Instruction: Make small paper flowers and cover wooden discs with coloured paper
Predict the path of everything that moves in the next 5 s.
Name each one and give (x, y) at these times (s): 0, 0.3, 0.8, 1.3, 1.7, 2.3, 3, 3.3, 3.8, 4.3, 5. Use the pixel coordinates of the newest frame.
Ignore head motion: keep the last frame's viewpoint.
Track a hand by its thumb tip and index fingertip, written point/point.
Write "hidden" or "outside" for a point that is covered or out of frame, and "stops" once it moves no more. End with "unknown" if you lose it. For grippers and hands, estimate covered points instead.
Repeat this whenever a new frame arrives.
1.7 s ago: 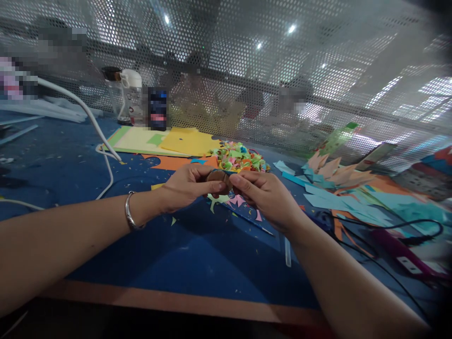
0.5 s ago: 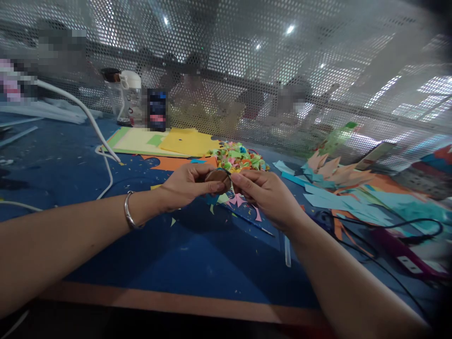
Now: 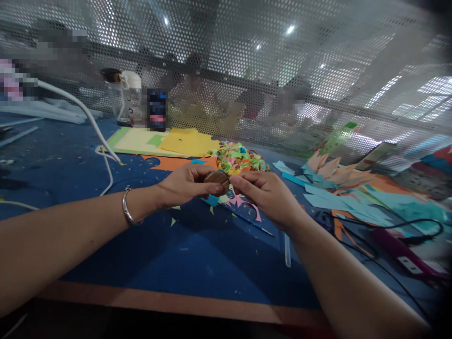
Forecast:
large wooden disc: (218, 183) (217, 184) (215, 186) (215, 187) (217, 197) (208, 207) (207, 223) stops
blue paper circle: hidden hidden hidden hidden hidden hidden (214, 201) (214, 191) (214, 183) (196, 205) (196, 205)
dark thread snips: (230, 179) (230, 180) (231, 180) (232, 179) (237, 175) (240, 178) (241, 180) (242, 180) (237, 178) (248, 171) (254, 168)
blue paper offcut: (212, 201) (212, 201) (212, 201) hidden hidden hidden hidden hidden hidden hidden (220, 176)
left hand: (228, 190)/(218, 192) (226, 193)/(217, 196) (225, 196)/(219, 199) (224, 196)/(218, 198) (223, 207)/(213, 208) (216, 201)/(207, 211) (216, 202)/(206, 204) (216, 187)/(209, 186) (216, 180)/(207, 179) (201, 191)/(198, 190) (212, 186)/(212, 185)
right hand: (229, 178)/(244, 198) (228, 179)/(243, 198) (227, 181)/(239, 200) (228, 177)/(242, 198) (230, 174)/(244, 193) (232, 178)/(247, 191) (230, 181)/(243, 192) (231, 177)/(240, 191) (230, 178)/(234, 190) (239, 171)/(244, 183) (245, 167)/(249, 180)

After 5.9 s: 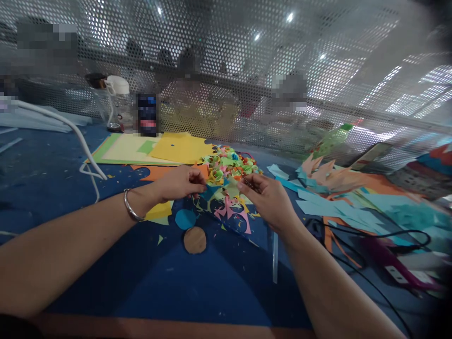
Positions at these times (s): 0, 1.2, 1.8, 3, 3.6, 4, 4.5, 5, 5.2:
dark thread snips: (247, 184) (251, 181) (254, 180) (246, 194) (239, 212) (234, 227) (226, 244) stops
thin blue pen: (240, 234) (240, 234) (240, 234) (239, 234) (258, 196) (220, 173) (231, 182) (237, 195) (246, 183)
left hand: (207, 191)/(203, 189) (186, 175)/(188, 170) (208, 180)/(210, 178) (218, 222)/(221, 220) (245, 202)/(247, 202) (224, 171)/(220, 169) (232, 185)/(229, 181) (233, 176)/(234, 168) (224, 159)/(225, 151)
right hand: (237, 185)/(239, 189) (243, 180)/(245, 185) (245, 179)/(247, 184) (238, 194)/(243, 201) (239, 195)/(244, 202) (225, 233)/(228, 236) (218, 211)/(223, 217) (221, 217)/(227, 220) (226, 199)/(232, 203)

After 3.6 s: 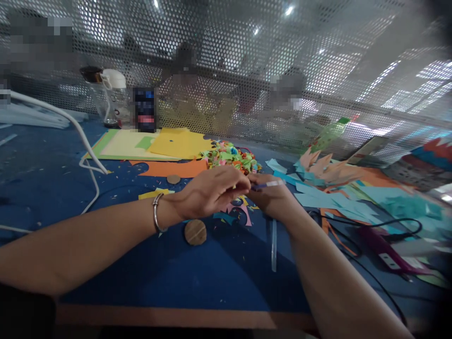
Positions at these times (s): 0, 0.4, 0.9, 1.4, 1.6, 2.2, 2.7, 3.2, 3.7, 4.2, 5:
dark thread snips: (239, 203) (234, 217) (227, 233) (227, 233) (227, 233) (227, 233) (227, 233) (232, 230) (245, 230) (235, 246) (242, 234)
thin blue pen: (258, 186) (220, 165) (231, 173) (237, 187) (246, 175) (245, 168) (239, 183) (250, 176) (234, 183) hidden hidden
left hand: (245, 193)/(247, 193) (224, 163)/(220, 162) (232, 177)/(229, 173) (234, 166)/(234, 159) (224, 150)/(225, 142) (214, 218)/(219, 222) (212, 189)/(211, 192) (235, 242)/(226, 230) (245, 252)/(235, 235) (213, 195)/(223, 198) (157, 216)/(164, 228)
right hand: (239, 188)/(244, 194) (225, 225)/(229, 227) (218, 203)/(223, 209) (222, 208)/(228, 211) (226, 192)/(232, 196) (231, 184)/(242, 194) (227, 197)/(230, 204) (241, 186)/(261, 196) (234, 194)/(251, 203) (223, 208)/(230, 215) (238, 247)/(236, 240)

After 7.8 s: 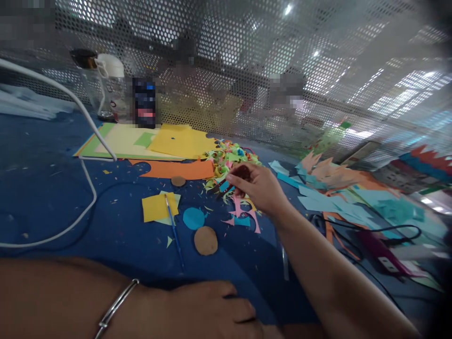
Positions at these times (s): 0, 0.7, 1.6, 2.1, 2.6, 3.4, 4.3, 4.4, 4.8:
dark thread snips: (233, 179) (249, 190) (245, 200) (250, 207) (253, 204) (253, 202) (250, 207) stops
left hand: outside outside (242, 274)/(247, 270) (188, 184)/(183, 180) (189, 185)/(188, 173) (188, 188)/(189, 175) (183, 167)/(187, 164) (173, 157)/(179, 155) (169, 170)/(173, 163)
right hand: (226, 176)/(231, 178) (241, 188)/(244, 189) (241, 201)/(245, 199) (245, 211)/(248, 210) (244, 205)/(249, 206) (244, 205)/(245, 206) (239, 211)/(244, 214) (239, 212)/(241, 213) (236, 211)/(240, 213)

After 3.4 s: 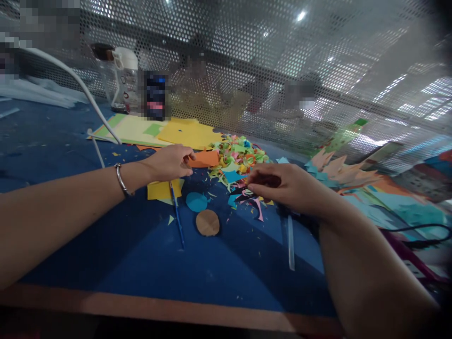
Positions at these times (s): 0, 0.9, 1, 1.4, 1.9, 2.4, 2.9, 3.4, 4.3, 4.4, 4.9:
large wooden disc: (208, 222) (208, 222) (208, 222) (208, 222) (208, 222) (208, 222) (208, 222) (208, 222) (208, 222) (208, 222) (195, 201)
dark thread snips: (256, 185) (253, 188) (253, 188) (251, 188) (253, 186) (251, 193) (250, 196) (242, 207) (239, 212) (238, 217) (236, 230)
orange paper strip: (200, 159) (200, 159) (200, 159) (188, 160) (188, 156) (189, 152) (179, 148) stops
small yellow paper square: (163, 190) (163, 190) (163, 190) (163, 190) (163, 190) (163, 190) (163, 190) (163, 189) (161, 173) (148, 172) (148, 172)
left hand: (191, 173)/(193, 162) (187, 152)/(191, 150) (177, 141)/(184, 141) (173, 157)/(178, 151) (174, 155)/(176, 151) (169, 150)/(180, 143) (176, 178)/(178, 170) (169, 194)/(173, 175) (186, 184)/(184, 173) (197, 200)/(196, 186) (197, 215)/(197, 196)
right hand: (246, 187)/(248, 190) (242, 192)/(246, 197) (241, 192)/(243, 196) (238, 191)/(242, 196) (238, 186)/(244, 195) (237, 190)/(241, 201) (235, 194)/(241, 204) (230, 201)/(239, 210) (229, 207)/(237, 214) (229, 211)/(234, 216) (241, 225)/(231, 225)

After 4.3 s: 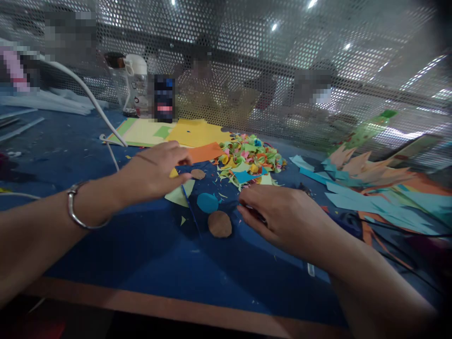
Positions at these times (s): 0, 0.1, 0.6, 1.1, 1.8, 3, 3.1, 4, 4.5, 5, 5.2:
large wooden disc: (220, 224) (220, 224) (207, 202) (214, 238) stops
dark thread snips: (254, 214) (252, 218) (251, 232) (249, 232) (240, 224) stops
small wooden disc: (198, 174) hidden hidden hidden (228, 197) (226, 201) (226, 201) (227, 199) (271, 152) (286, 147) (284, 147)
large yellow paper sheet: (197, 134) (197, 134) (197, 134) (197, 134) (197, 134) (197, 134) (198, 133) (208, 82) (278, 58) (273, 84) (268, 78)
small yellow paper square: (173, 174) (162, 173) stops
left hand: (198, 184)/(195, 174) (209, 201)/(208, 186) (209, 216)/(209, 197) (203, 183)/(206, 172) (221, 193)/(223, 192) (180, 135)/(174, 130) (178, 137)/(167, 134) (174, 102)/(172, 95) (211, 87)/(202, 70) (217, 81)/(201, 63) (210, 88)/(197, 65)
right hand: (243, 208)/(250, 215) (242, 211)/(247, 217) (255, 227)/(245, 226) (257, 228)/(241, 224) (240, 204)/(235, 199) (235, 200)/(237, 208) (234, 200)/(236, 209) (235, 196)/(238, 206) (277, 151)/(275, 158) (294, 148)/(290, 153) (290, 147)/(288, 155)

